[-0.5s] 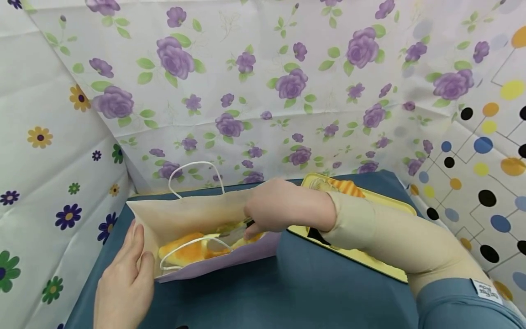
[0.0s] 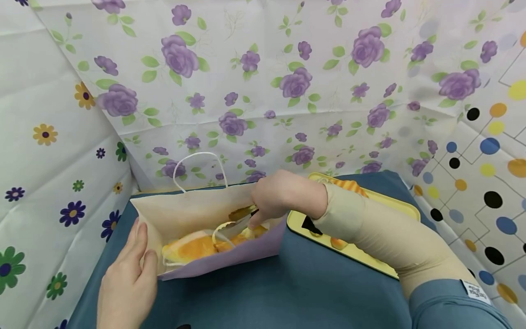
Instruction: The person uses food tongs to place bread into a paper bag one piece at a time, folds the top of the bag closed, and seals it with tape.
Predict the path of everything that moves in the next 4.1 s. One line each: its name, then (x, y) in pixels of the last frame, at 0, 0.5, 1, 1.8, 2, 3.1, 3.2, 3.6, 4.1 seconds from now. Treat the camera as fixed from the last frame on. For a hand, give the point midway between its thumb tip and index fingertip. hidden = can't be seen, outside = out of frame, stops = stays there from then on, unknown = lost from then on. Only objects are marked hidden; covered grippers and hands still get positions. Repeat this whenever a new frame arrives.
metal tongs with black handles: (245, 218) (251, 214) (254, 209) (306, 182) (336, 187) (408, 230) (407, 230) (394, 216) (387, 206)
right hand: (259, 220) (263, 217) (259, 211) (296, 187) (332, 189) (403, 233) (402, 232) (388, 218) (383, 209)

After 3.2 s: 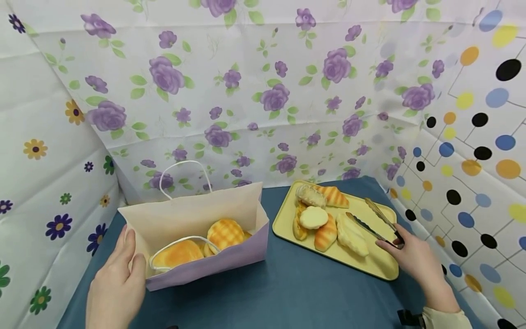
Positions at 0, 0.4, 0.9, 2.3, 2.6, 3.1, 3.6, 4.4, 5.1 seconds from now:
metal tongs with black handles: (382, 228) (370, 216) (364, 208) (355, 199) (353, 205) (353, 208) (352, 208) (357, 207) (366, 210)
orange striped croissant: (332, 196) (332, 196) (332, 196) (332, 196) (331, 195) (330, 194) (330, 194) (334, 193) (343, 191)
right hand: (378, 231) (365, 219) (360, 210) (352, 199) (348, 205) (348, 210) (348, 209) (353, 211) (359, 212)

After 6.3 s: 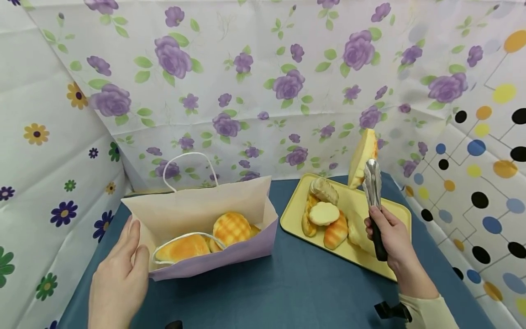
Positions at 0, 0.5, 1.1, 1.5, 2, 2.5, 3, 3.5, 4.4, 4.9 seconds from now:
metal tongs with black handles: (375, 206) (355, 202) (289, 220) (276, 218) (254, 220) (224, 215) (232, 213) (235, 212) (315, 191) (353, 204)
orange striped croissant: (363, 158) (340, 147) (230, 186) (213, 201) (198, 225) (189, 225) (193, 237) stops
right hand: (363, 208) (344, 206) (288, 222) (272, 221) (250, 225) (225, 218) (232, 216) (233, 215) (309, 194) (349, 205)

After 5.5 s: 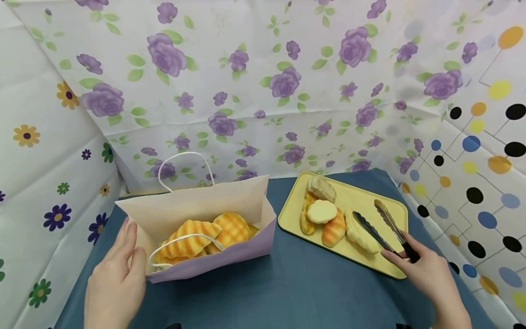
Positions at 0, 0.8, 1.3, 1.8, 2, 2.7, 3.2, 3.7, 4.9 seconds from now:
metal tongs with black handles: (393, 239) (383, 255) (387, 250) (388, 244) (386, 242) (375, 239) (360, 234) (337, 230) (286, 209)
pale yellow flat-sided pastry: (361, 234) (362, 232) (368, 226) (371, 214) (368, 211) (356, 205) (333, 195) (302, 191) (231, 206)
right hand: (386, 237) (380, 257) (385, 253) (387, 245) (384, 243) (373, 239) (353, 232) (332, 229) (282, 210)

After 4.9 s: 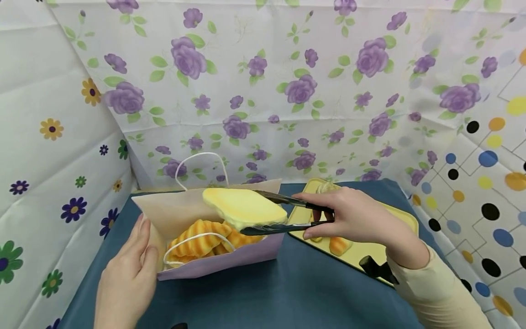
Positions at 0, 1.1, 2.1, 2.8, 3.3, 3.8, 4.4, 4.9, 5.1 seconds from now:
metal tongs with black handles: (300, 214) (302, 208) (322, 207) (353, 218) (369, 211) (357, 203) (357, 207) (367, 208) (370, 209)
pale yellow flat-sided pastry: (244, 207) (249, 234) stops
beige twisted bread roll: (327, 188) (327, 188) (327, 188) (327, 188) (327, 188) (327, 188) (334, 192) (347, 189) (350, 188)
right hand: (295, 214) (297, 210) (317, 211) (347, 219) (363, 214) (355, 206) (353, 209) (364, 212) (367, 212)

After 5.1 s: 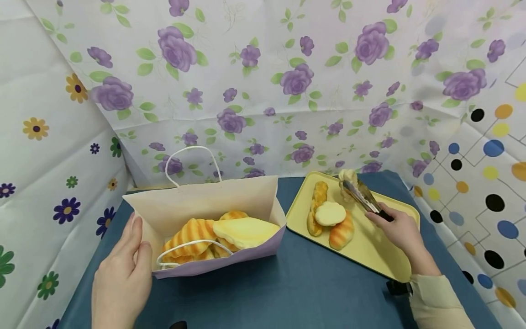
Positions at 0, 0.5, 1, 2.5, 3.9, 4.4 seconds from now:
metal tongs with black handles: (370, 203) (372, 209) (365, 204) (259, 204) (225, 199) (242, 186)
beige twisted bread roll: (348, 184) (348, 181) (336, 171) (201, 205) (168, 225) (168, 225)
right hand: (367, 206) (367, 207) (358, 203) (256, 208) (220, 201) (237, 187)

